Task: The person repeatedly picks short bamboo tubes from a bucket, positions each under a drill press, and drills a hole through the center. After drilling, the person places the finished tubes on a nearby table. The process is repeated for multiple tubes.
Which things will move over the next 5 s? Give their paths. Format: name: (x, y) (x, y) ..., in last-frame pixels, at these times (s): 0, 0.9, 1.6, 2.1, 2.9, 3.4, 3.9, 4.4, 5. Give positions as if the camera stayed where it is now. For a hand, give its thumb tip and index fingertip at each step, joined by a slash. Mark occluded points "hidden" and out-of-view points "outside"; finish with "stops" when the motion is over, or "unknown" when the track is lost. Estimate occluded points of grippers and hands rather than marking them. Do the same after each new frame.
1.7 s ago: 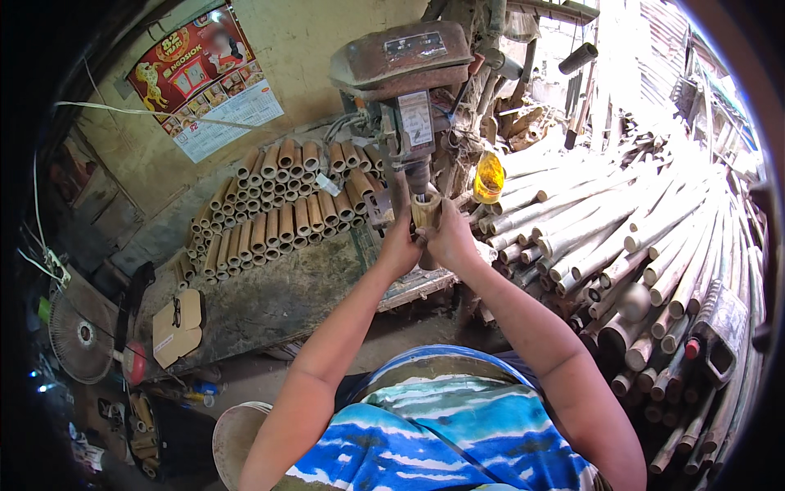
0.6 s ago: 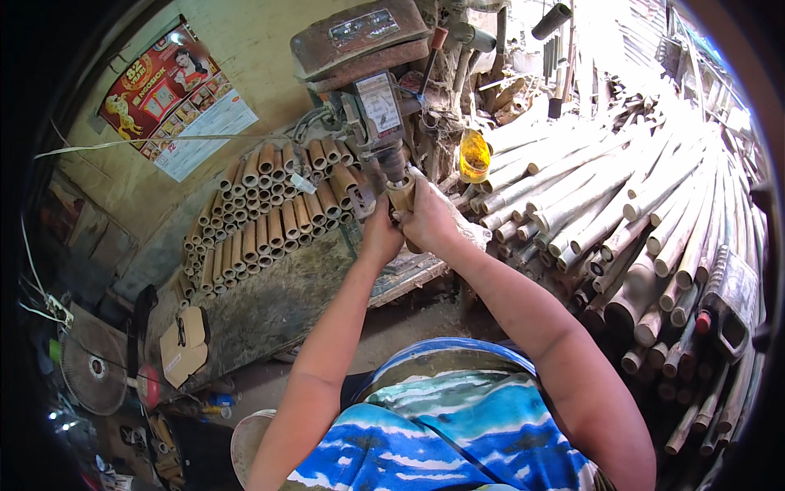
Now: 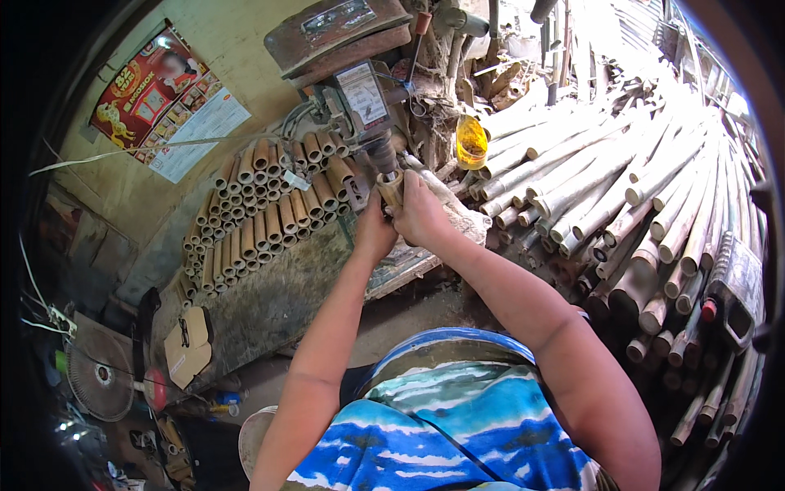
short bamboo tube: (395, 203) (402, 206) (405, 211) (402, 208) (446, 271) (437, 255) (420, 229) (409, 218) (410, 215)
left hand: (401, 211)/(384, 180) (402, 216)/(392, 189) (405, 218)/(391, 190) (402, 216)/(389, 190) (446, 281)/(439, 249) (439, 268)/(422, 235) (420, 233)/(404, 207) (411, 223)/(390, 198) (412, 217)/(390, 190)
right hand: (398, 210)/(408, 184) (401, 211)/(412, 186) (406, 214)/(415, 188) (398, 212)/(413, 187) (449, 239)/(437, 261) (430, 260)/(434, 232) (413, 230)/(416, 201) (407, 222)/(406, 189) (407, 220)/(406, 186)

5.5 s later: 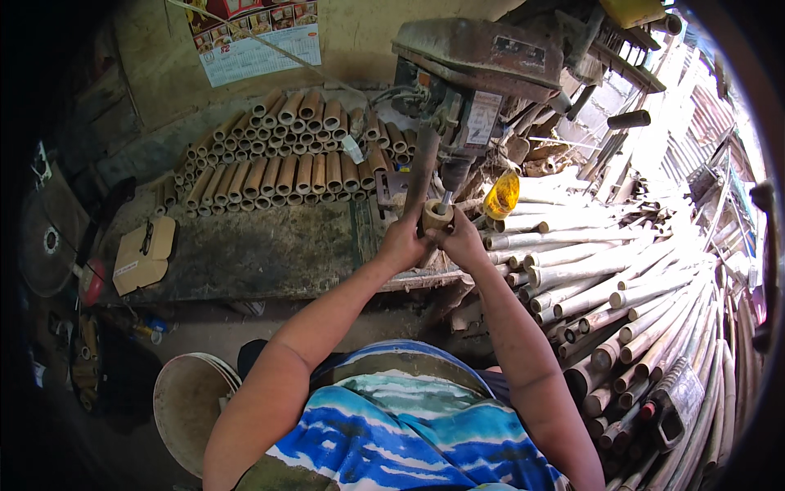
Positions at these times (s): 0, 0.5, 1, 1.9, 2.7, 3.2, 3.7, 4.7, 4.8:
left hand: (433, 236)/(425, 203) (437, 228)/(428, 195) (437, 223)/(430, 191) (433, 239)/(425, 207) (429, 245)/(422, 215) (435, 241)/(426, 205) (433, 242)/(429, 205) (431, 226)/(437, 192) (432, 226)/(439, 191)
right hand: (429, 234)/(441, 207) (431, 225)/(445, 201) (433, 221)/(442, 199) (426, 238)/(441, 208) (425, 239)/(439, 204) (427, 238)/(444, 207) (431, 239)/(452, 210) stops

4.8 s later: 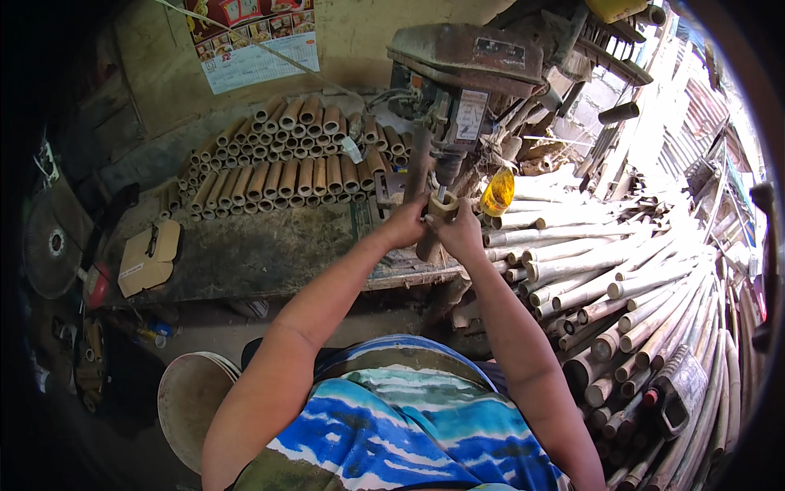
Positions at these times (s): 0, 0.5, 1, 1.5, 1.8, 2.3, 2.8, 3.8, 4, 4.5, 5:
left hand: (430, 223)/(435, 189) (427, 228)/(431, 191) (420, 223)/(425, 190) (429, 222)/(433, 189) (429, 223)/(433, 190) (421, 228)/(422, 195) (423, 232)/(429, 199) (421, 236)/(425, 199) (419, 234)/(423, 200) (419, 223)/(422, 190) (419, 237)/(424, 205)

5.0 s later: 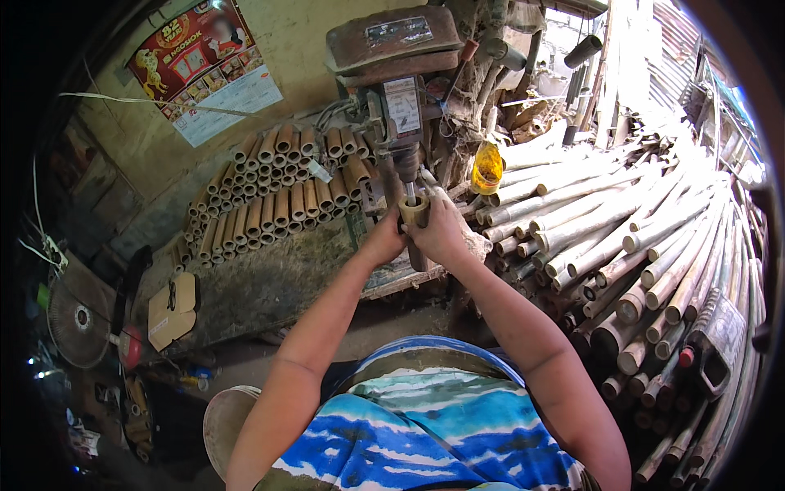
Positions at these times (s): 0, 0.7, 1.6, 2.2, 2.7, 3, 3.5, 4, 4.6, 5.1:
short bamboo tube: (416, 226) (419, 227) (416, 230) (421, 246) (425, 254) (425, 252) (423, 252) (424, 248) (428, 249) (419, 229)
left hand: (411, 235)/(409, 202) (419, 233)/(417, 201) (411, 239)/(409, 205) (418, 250)/(413, 219) (424, 259)/(417, 226) (425, 255)/(419, 223) (420, 256)/(412, 226) (423, 251)/(415, 220) (428, 252)/(423, 220) (420, 235)/(413, 204)
right hand: (408, 224)/(428, 195) (414, 226)/(431, 202) (410, 227)/(426, 204) (413, 240)/(429, 216) (417, 245)/(430, 225) (416, 242)/(432, 223) (415, 243)/(429, 221) (415, 238)/(429, 218) (416, 239)/(433, 216) (412, 228)/(429, 201)

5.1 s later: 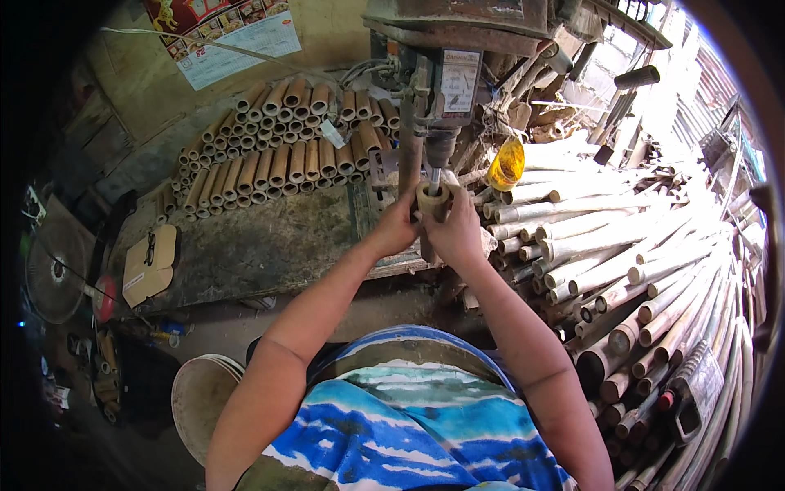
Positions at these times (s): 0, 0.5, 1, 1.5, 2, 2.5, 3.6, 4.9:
short bamboo tube: (430, 216) (431, 202) (430, 221) (432, 216) (428, 210) (422, 230) (434, 278) (431, 240)
left hand: (429, 223)/(428, 187) (431, 204)/(430, 169) (430, 221)/(432, 188) (430, 218)/(432, 183) (425, 209)/(419, 176) (426, 225)/(413, 193) (435, 282)/(426, 251) (432, 237)/(420, 204)
right hand: (425, 215)/(448, 189) (424, 197)/(453, 172) (425, 217)/(449, 194) (425, 214)/(454, 192) (423, 207)/(444, 179) (418, 219)/(437, 205) (424, 281)/(438, 252) (421, 230)/(436, 206)

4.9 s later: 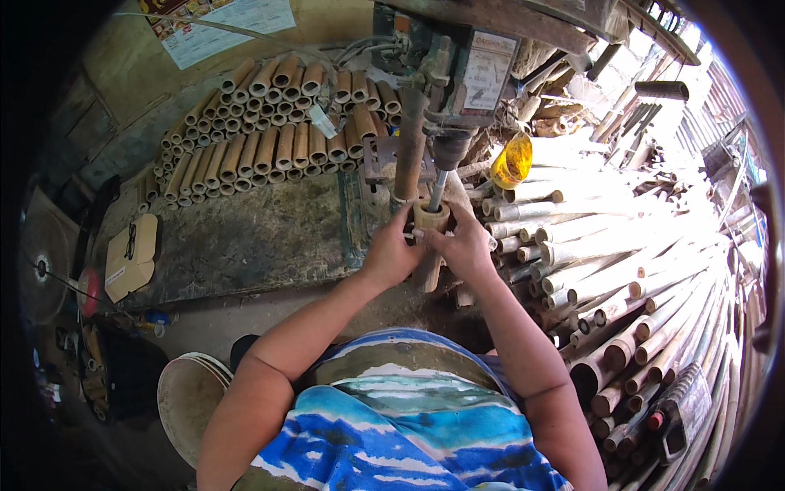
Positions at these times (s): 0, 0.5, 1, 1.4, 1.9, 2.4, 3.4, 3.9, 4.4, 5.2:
short bamboo tube: (429, 243) (429, 241) (428, 271) (421, 252) (428, 249) (427, 250) (427, 267) (432, 270) (439, 279) (444, 292)
left hand: (430, 240)/(419, 202) (426, 241)/(416, 204) (428, 275)/(419, 246) (429, 248)/(413, 217) (433, 240)/(420, 208) (429, 240)/(417, 208) (425, 269)/(419, 243) (437, 284)/(426, 247) (445, 296)/(433, 255) (452, 307)/(447, 269)
right hand: (419, 233)/(436, 206) (420, 236)/(438, 211) (420, 274)/(435, 245) (417, 240)/(428, 222) (423, 227)/(435, 215) (419, 229)/(436, 217) (417, 272)/(434, 241) (426, 286)/(440, 248) (430, 297)/(448, 256) (440, 309)/(456, 270)

